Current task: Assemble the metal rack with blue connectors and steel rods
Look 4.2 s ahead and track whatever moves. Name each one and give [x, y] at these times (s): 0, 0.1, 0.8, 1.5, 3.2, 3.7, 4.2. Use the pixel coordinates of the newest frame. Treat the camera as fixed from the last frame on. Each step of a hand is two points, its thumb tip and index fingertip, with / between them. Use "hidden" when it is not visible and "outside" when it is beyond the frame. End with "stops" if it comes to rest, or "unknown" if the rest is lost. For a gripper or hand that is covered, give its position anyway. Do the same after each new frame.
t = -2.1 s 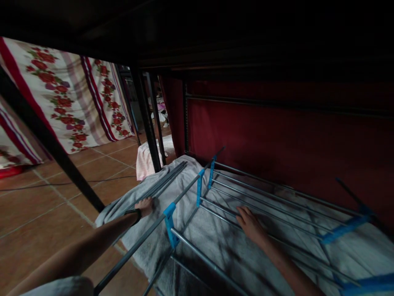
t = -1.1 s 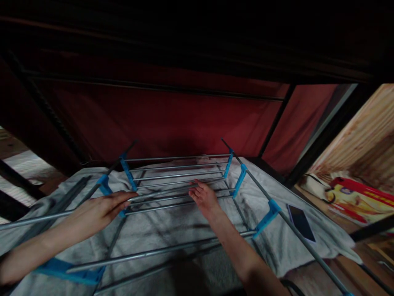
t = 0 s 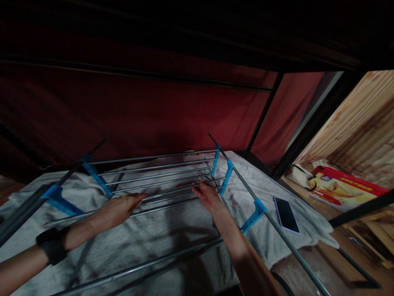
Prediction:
steel rod: [132, 203] [134, 204] [141, 203] [170, 188] [175, 200] [178, 198] [178, 199]
right hand: [200, 183]/[200, 184] [200, 184]/[200, 185] [198, 185]/[195, 189] [161, 197]/[154, 196] [73, 217]/[69, 207] [69, 217]/[71, 208] [73, 215]/[76, 216]

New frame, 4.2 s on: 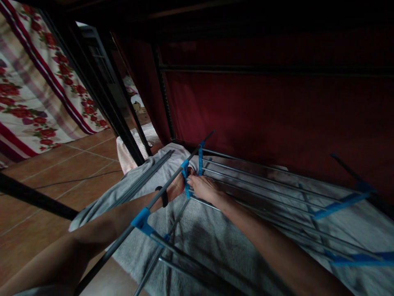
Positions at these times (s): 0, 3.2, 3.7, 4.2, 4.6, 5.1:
steel rod: [259, 215] [266, 219] [266, 219] [266, 219] [266, 219] hidden
steel rod: hidden hidden hidden hidden [197, 186] [228, 196]

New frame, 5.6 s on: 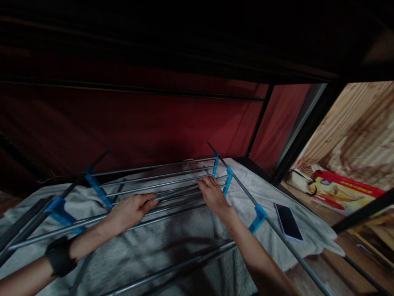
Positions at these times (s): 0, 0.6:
steel rod: [126, 210] [127, 203]

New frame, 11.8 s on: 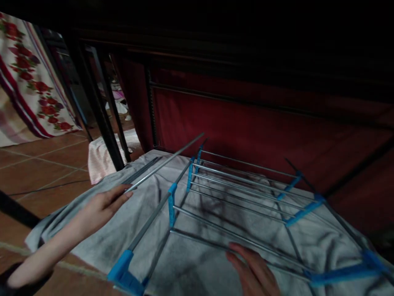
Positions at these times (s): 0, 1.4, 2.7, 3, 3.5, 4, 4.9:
steel rod: [139, 183] outside [260, 287] stops
steel rod: [237, 235] [237, 235] [226, 226] [227, 226] [237, 234] [237, 235] [226, 221]
right hand: [242, 274]/[222, 261] outside [327, 278]/[325, 265] [326, 278]/[323, 266] [321, 279]/[320, 271] [321, 278]/[321, 273] [326, 269]/[326, 264]

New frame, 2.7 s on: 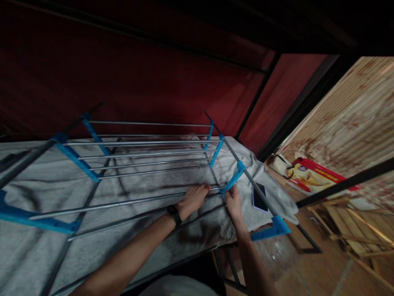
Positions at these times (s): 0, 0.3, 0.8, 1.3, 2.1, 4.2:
steel rod: [151, 244] [151, 244] [151, 244] [151, 244] [151, 244] [128, 256]
steel rod: [135, 201] [136, 202] [154, 202] [155, 201] [129, 199] [171, 193]
left hand: [201, 193]/[210, 189] [203, 195]/[212, 190] [206, 197]/[211, 194] [210, 198]/[212, 197] [211, 188]/[215, 183] [176, 212]/[181, 208]
right hand: [225, 191]/[226, 184] [225, 191]/[225, 185] [224, 193]/[225, 188] [224, 193]/[226, 189] [224, 186]/[227, 183] [205, 213]/[204, 200]

